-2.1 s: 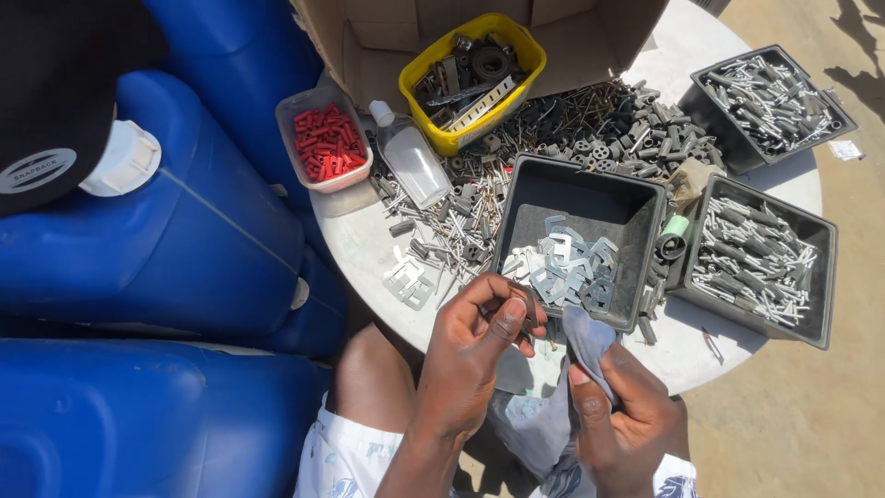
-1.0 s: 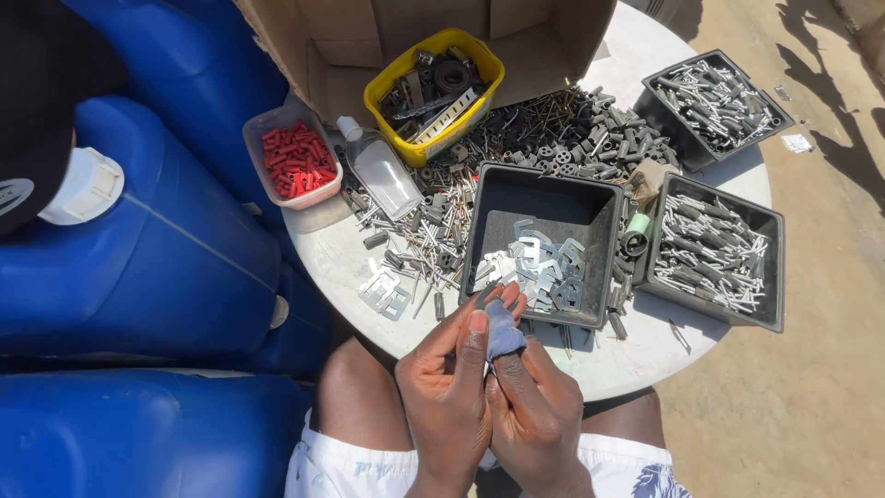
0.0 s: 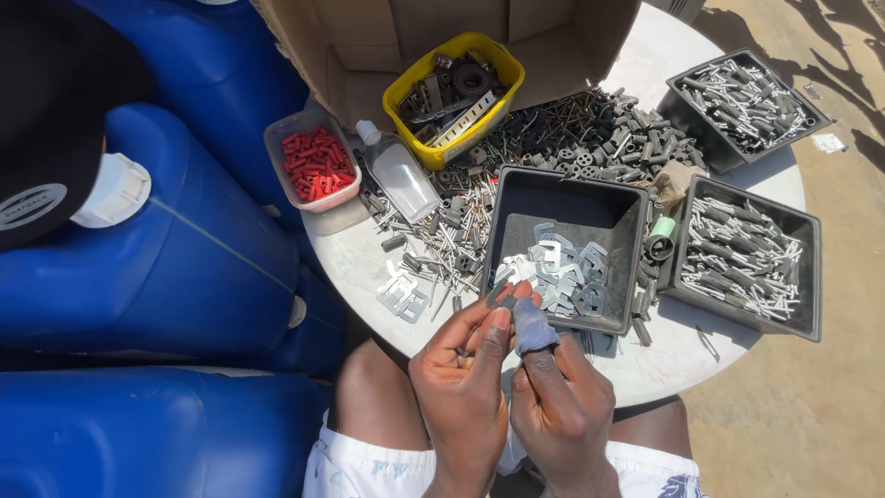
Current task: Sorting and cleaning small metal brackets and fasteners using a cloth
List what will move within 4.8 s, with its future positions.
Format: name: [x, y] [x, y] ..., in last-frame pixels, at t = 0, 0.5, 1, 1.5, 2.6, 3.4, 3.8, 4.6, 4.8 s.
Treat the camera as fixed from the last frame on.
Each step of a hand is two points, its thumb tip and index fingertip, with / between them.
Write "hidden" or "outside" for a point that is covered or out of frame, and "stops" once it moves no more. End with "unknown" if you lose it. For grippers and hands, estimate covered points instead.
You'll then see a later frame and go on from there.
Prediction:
blue-grey cloth: [531, 329] [534, 333] [527, 334] [544, 336] [558, 323] [558, 340] [621, 405] [616, 404] [623, 395]
flat notched metal bracket: [502, 295] [502, 294] [517, 293] [533, 294] [539, 313] [514, 303] hidden hidden hidden
flat notched metal bracket: [407, 300] [407, 300] [407, 300] [407, 300] [407, 300] [407, 300] [407, 300] [407, 300] [406, 280]
left hand: [506, 314]/[513, 293] [503, 312]/[512, 295] [511, 309]/[543, 289] [530, 322]/[539, 281] [533, 330]/[559, 290] [501, 313]/[521, 279] [504, 286]/[504, 271] [408, 291]/[385, 274] [408, 282]/[390, 272]
right hand: [534, 353]/[520, 349] [531, 365]/[520, 341] [525, 362]/[514, 345] [547, 364]/[537, 321] [556, 349]/[544, 334] [560, 373]/[553, 361] [667, 361]/[650, 379] [655, 347]/[641, 313] [653, 347]/[634, 326]

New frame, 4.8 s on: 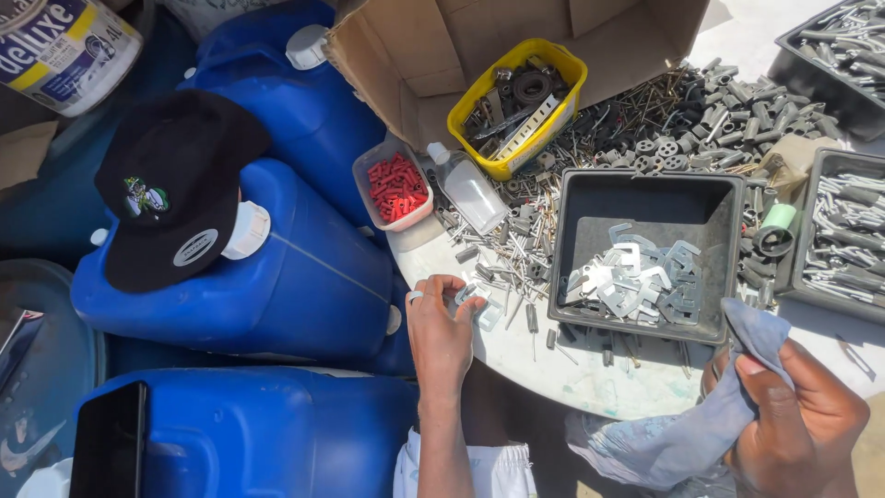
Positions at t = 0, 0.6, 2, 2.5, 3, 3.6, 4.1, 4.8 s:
blue-grey cloth: [712, 415] [688, 422] [592, 357] [595, 352] [575, 359] [578, 369] [610, 340] [626, 396]
flat notched metal bracket: [467, 297] [441, 286] [549, 319] [539, 321] [537, 324] [545, 329] [549, 334] [559, 329]
left hand: [477, 298]/[460, 289] [442, 272]/[432, 287] [539, 319]/[575, 303] [541, 330]/[576, 306] [539, 326]/[573, 303] [537, 326]/[576, 308] [552, 333]/[596, 312] [554, 327]/[592, 300]
right hand: [745, 361]/[723, 337] [723, 375]/[728, 324] [599, 383]/[582, 378] [593, 379]/[587, 374] [582, 381]/[567, 366] [581, 383]/[578, 396] [610, 364]/[599, 352] [639, 349]/[630, 342]

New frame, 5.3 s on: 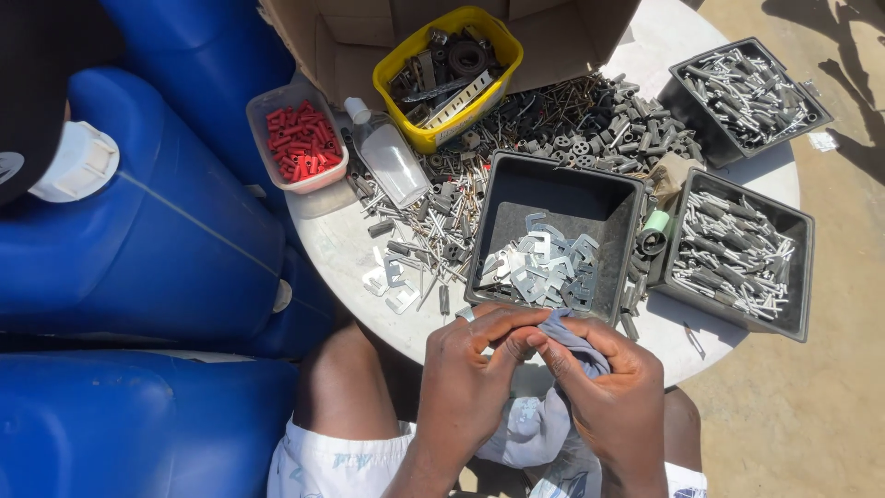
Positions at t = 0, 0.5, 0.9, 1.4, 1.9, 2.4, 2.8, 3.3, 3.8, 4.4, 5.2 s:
blue-grey cloth: [560, 380] [498, 335] [497, 335] [499, 341] [490, 344] [484, 358] [551, 357] [511, 338] [512, 329] [508, 342] [495, 347]
flat notched metal bracket: [542, 329] [499, 303] [487, 303] [474, 301] [473, 299] [471, 303] [517, 329] [496, 296] [486, 308] stops
left hand: [536, 329]/[550, 316] [478, 298]/[503, 288] [467, 301]/[490, 287] [454, 299]/[480, 288] [446, 293]/[477, 285] [446, 287]/[475, 282] [506, 313]/[538, 314] [489, 303]/[497, 275] [479, 311]/[496, 296] [462, 299]/[479, 288] [458, 298]/[473, 288]
right hand: [540, 342]/[547, 331] [492, 354]/[489, 330] [501, 355]/[486, 331] [507, 364]/[492, 361] [493, 371]/[483, 357] [496, 381]/[478, 368] [529, 341]/[535, 341] [506, 364]/[504, 346] [513, 346]/[500, 330] [511, 363]/[501, 356] [501, 375]/[488, 365]

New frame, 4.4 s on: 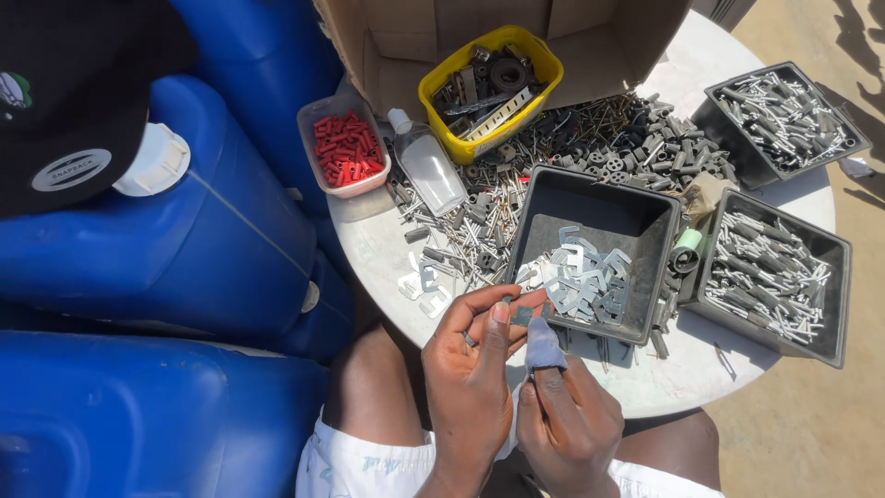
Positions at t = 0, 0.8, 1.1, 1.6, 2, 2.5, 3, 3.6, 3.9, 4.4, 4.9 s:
blue-grey cloth: [542, 349] [529, 353] [532, 343] [526, 334] [540, 316] [583, 399] [638, 430] [583, 417] [582, 421] [583, 425] [576, 422]
left hand: [503, 304]/[518, 295] [498, 303]/[511, 295] [498, 310]/[529, 293] [501, 318]/[534, 294] [529, 315]/[539, 295] [543, 306]/[543, 302] [507, 292]/[515, 285] [446, 307]/[426, 299] [441, 310]/[427, 298] [420, 313]/[431, 298] [430, 298]/[431, 296]
right hand: [545, 369]/[535, 362] [536, 381]/[522, 371] [534, 367]/[522, 357] [521, 361]/[513, 367] [538, 349]/[529, 344] [618, 357]/[627, 321] [692, 365]/[673, 319] [615, 366]/[598, 368] [616, 370]/[599, 351] [611, 374]/[596, 348] [605, 370]/[591, 341]

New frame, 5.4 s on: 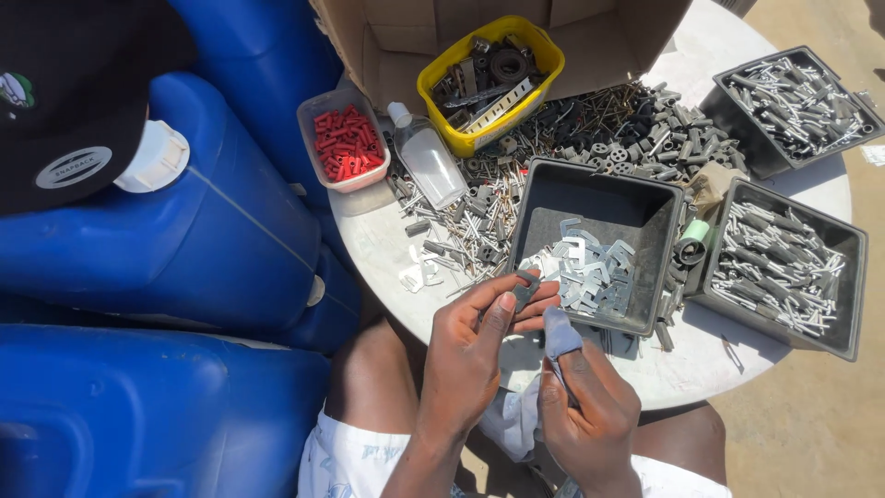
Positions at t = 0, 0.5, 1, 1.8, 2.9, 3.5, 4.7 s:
blue-grey cloth: [556, 346] [544, 328] [542, 328] [560, 325] [544, 329] [532, 349] [518, 335]
flat notched metal bracket: [524, 289] [547, 287] [546, 290] [548, 301] [528, 317] [524, 308] [531, 303]
left hand: [515, 295]/[535, 274] [528, 305]/[561, 288] [530, 310]/[561, 286] [532, 319]/[560, 294] [512, 305]/[544, 301] [506, 298]/[534, 291] [498, 301]/[542, 281]
right hand: [552, 368]/[549, 331] [538, 360]/[532, 341] [542, 358]/[532, 333] [557, 354]/[548, 353] [555, 354]/[534, 337] [540, 374]/[535, 375] [522, 364]/[517, 369]

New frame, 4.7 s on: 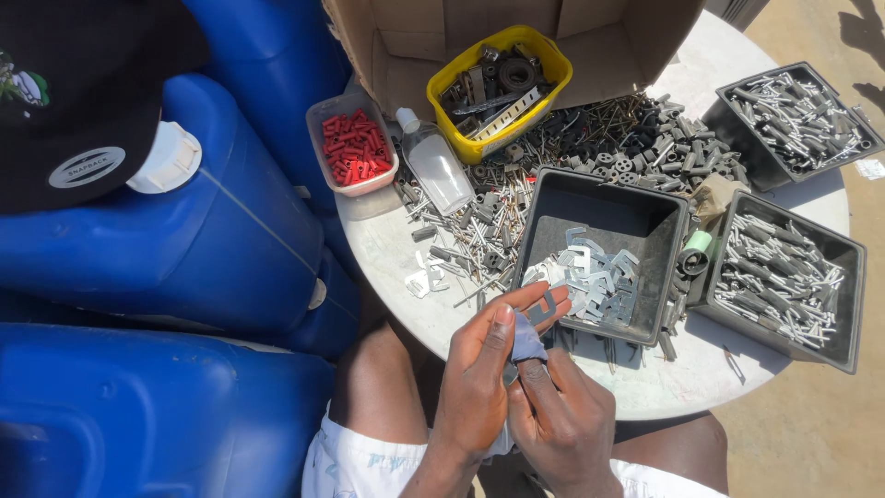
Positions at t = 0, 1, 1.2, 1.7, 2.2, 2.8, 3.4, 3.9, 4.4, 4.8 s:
blue-grey cloth: [524, 342] [567, 344] [574, 352] [600, 337] [547, 332] [544, 340] [535, 328] [540, 335] [564, 331] [551, 346]
flat notched metal bracket: [541, 310] [543, 336] [551, 341] [572, 321] [548, 309] [549, 316] [552, 309] [542, 312] [541, 312] [533, 310]
left hand: [508, 307]/[550, 289] [527, 330]/[559, 320] [541, 327]/[572, 333] [555, 317]/[576, 311] [527, 311]/[559, 299] [526, 318]/[560, 306] [519, 313]/[557, 292] [520, 312]/[550, 301] [523, 319]/[547, 301] [516, 314]/[540, 301]
right hand: [528, 370]/[523, 375] [572, 354]/[566, 360] [579, 363]/[576, 360] [594, 354]/[592, 334] [548, 354]/[538, 343] [541, 367]/[532, 345] [539, 359]/[531, 370] [539, 361]/[531, 347] [568, 354]/[553, 356] [558, 370]/[543, 357]

